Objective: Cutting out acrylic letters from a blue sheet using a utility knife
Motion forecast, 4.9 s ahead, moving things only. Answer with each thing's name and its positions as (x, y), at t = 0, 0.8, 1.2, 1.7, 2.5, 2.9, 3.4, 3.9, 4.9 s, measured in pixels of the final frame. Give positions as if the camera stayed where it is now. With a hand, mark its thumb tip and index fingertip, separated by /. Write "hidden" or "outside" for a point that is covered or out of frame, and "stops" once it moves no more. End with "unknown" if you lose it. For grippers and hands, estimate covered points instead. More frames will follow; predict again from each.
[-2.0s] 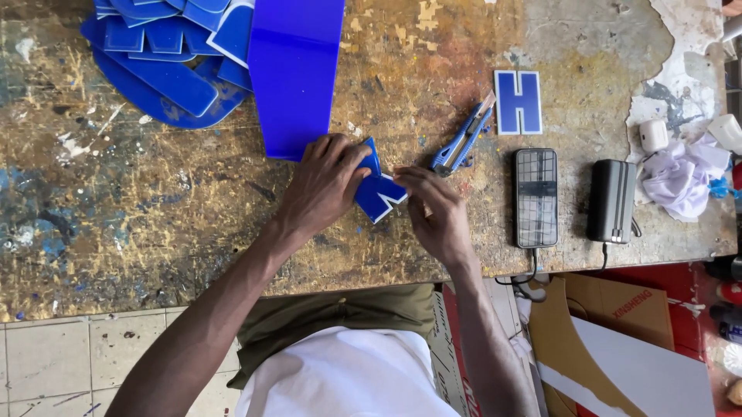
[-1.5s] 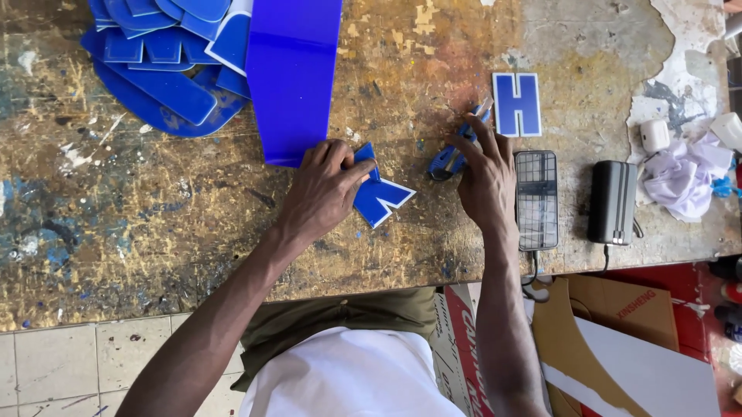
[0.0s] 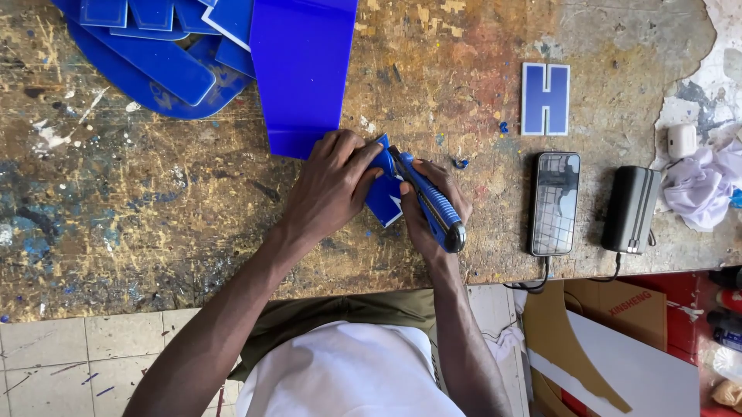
blue utility knife: (429, 199) (429, 201) (423, 203) (421, 204) (424, 211) (449, 199) (411, 192) (439, 167) (446, 152)
left hand: (379, 168)/(379, 153) (379, 168)/(380, 152) (377, 169)/(381, 154) (377, 167)/(380, 152) (379, 167)/(381, 153) (381, 166)/(385, 148) (384, 202)/(385, 162) (385, 206)/(384, 173) (380, 210)/(387, 179)
right hand: (405, 180)/(414, 165) (406, 180)/(415, 166) (403, 183)/(408, 167) (402, 186)/(406, 169) (401, 192)/(408, 177) (426, 185)/(458, 158) (380, 202)/(395, 176) (422, 166)/(418, 158) (426, 138)/(428, 137)

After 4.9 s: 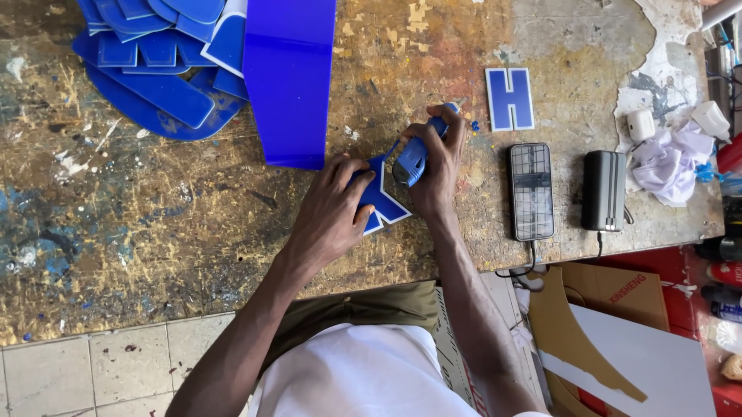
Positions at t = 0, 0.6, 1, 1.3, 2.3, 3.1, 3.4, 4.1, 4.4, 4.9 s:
blue acrylic letter K with white edge: (377, 197) (377, 197) (376, 197) (382, 211) (373, 185) (399, 200) (399, 200) (370, 202) (364, 206) (370, 200)
blue utility knife: (422, 147) (421, 134) (420, 138) (407, 153) (394, 194) (449, 200) (449, 197) (440, 207) (402, 218) (412, 205)
thin curled strip of blue film: (392, 148) (391, 139) (391, 138) (383, 144) (360, 162) (418, 120) (438, 108) stops
left hand: (370, 207)/(373, 178) (369, 206)/(372, 178) (369, 203)/(370, 180) (385, 147)/(378, 150) (358, 163)/(364, 161) (409, 119)/(443, 106) (405, 125)/(453, 81) (373, 196)/(377, 170) (371, 192)/(348, 151) (391, 198)/(366, 162)
right hand: (404, 138)/(404, 135) (405, 117)/(407, 119) (404, 116)/(406, 119) (389, 140)/(387, 135) (381, 183)/(382, 168) (446, 173)/(451, 168) (443, 174)/(451, 164) (433, 201)/(447, 171) (372, 278)/(404, 181) (410, 214)/(402, 186)

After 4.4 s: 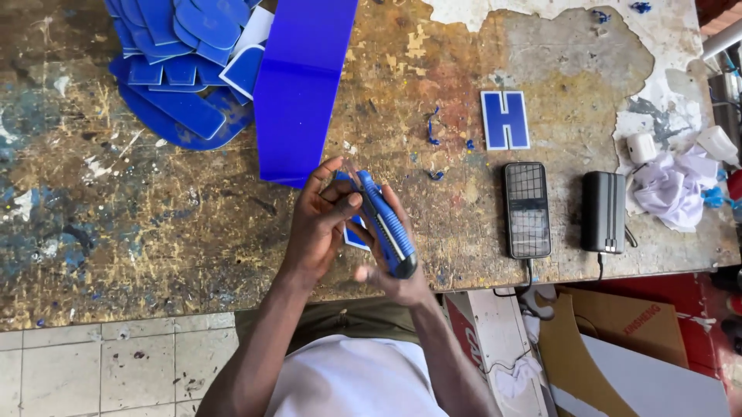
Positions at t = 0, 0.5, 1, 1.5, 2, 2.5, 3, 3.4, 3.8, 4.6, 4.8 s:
blue acrylic letter K with white edge: (349, 211) (354, 204) (305, 190) (281, 183) stops
blue utility knife: (384, 222) (398, 213) (392, 202) (369, 217) (365, 217) (375, 202) (371, 183) (378, 188) (362, 220) stops
long glossy blue acrylic sheet: (300, 85) (300, 85) (288, 71) stops
left hand: (356, 198)/(338, 159) (375, 203)/(353, 169) (301, 212)/(317, 189) (288, 210)/(305, 203) (294, 208)/(307, 205) (293, 206)/(308, 200) (292, 206)/(307, 200) (291, 206)/(307, 200) (292, 205)/(308, 203) (291, 209)/(313, 208) (289, 210)/(311, 213)
right hand: (352, 279)/(387, 188) (395, 220)/(390, 194) (389, 217)/(386, 180) (358, 229)/(341, 208) (353, 226)/(334, 215) (387, 179)/(368, 159) (397, 166)/(385, 155) (387, 169)/(391, 147) (341, 230)/(330, 216) (341, 224)/(330, 215) (338, 224)/(329, 215)

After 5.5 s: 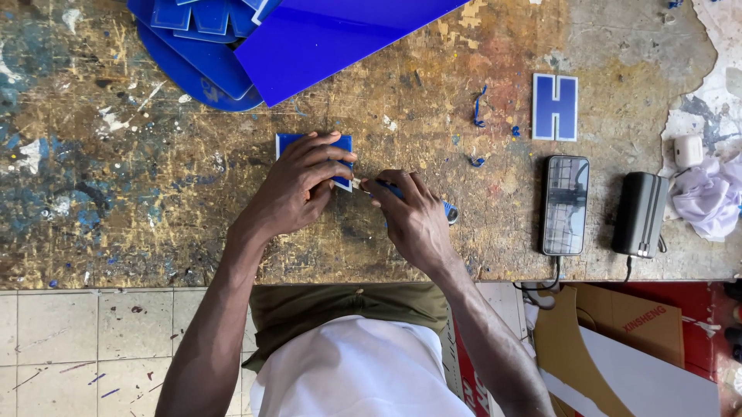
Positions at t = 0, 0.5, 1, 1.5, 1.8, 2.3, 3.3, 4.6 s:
blue acrylic letter K with white edge: (318, 161) (316, 161) (317, 160) (317, 161) (318, 161) (316, 162) (316, 161) (301, 164)
blue utility knife: (403, 198) (400, 195) (404, 200) (404, 198) (403, 194) (401, 186) (399, 194) (382, 196)
left hand: (329, 184)/(351, 183) (346, 179)/(348, 178) (345, 164)/(343, 166) (337, 161)/(339, 163) (332, 158)/(337, 158) (330, 152)/(333, 154) (331, 150)/(335, 154) (353, 223)/(344, 145)
right hand: (376, 198)/(367, 187) (375, 197)/(362, 186) (372, 205)/(364, 195) (373, 202)/(362, 189) (369, 196)/(360, 184) (365, 191)/(358, 183) (417, 164)/(407, 155) (383, 191)/(363, 174)

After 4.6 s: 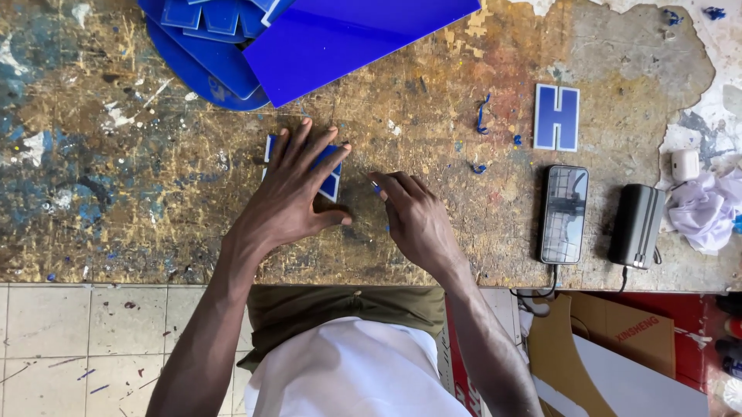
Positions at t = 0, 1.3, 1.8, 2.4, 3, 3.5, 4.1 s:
blue acrylic letter K with white edge: (306, 166) (331, 183) (369, 206) (391, 224) (401, 212) (414, 216) (409, 221)
blue utility knife: (386, 200) (409, 198) (422, 176) stops
left hand: (355, 226)/(349, 149) (367, 198)/(336, 126) (372, 215)/(374, 206) (403, 248)/(405, 242) (395, 215)/(401, 203) (397, 216)/(407, 214) (380, 218)/(395, 219)
right hand: (387, 196)/(367, 178) (403, 168)/(414, 137) (395, 216)/(381, 209) (419, 252)/(402, 238) (422, 211)/(415, 202) (417, 216)/(412, 214) (402, 219)/(398, 217)

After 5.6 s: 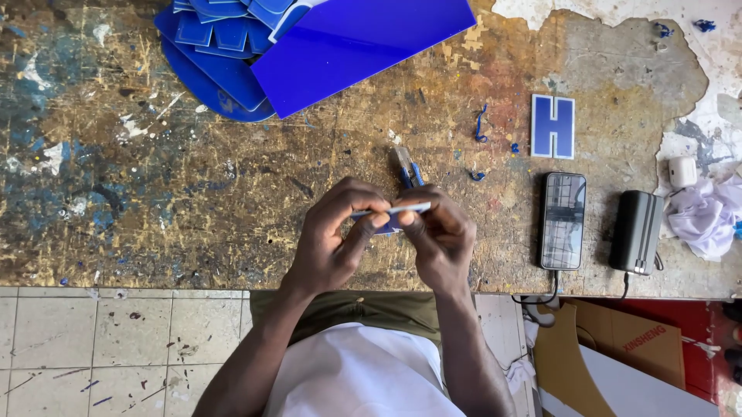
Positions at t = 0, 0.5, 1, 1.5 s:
blue acrylic letter K with white edge: (391, 215) (363, 192) (351, 189) (362, 195)
blue utility knife: (410, 176) (418, 197) (426, 188) (427, 205)
left hand: (378, 213)/(387, 210) (348, 178)/(354, 182) (330, 187)/(353, 152) (338, 161)/(345, 158)
right hand: (411, 207)/(397, 205) (414, 200)/(426, 177) (423, 213)/(434, 188) (426, 205)/(464, 158)

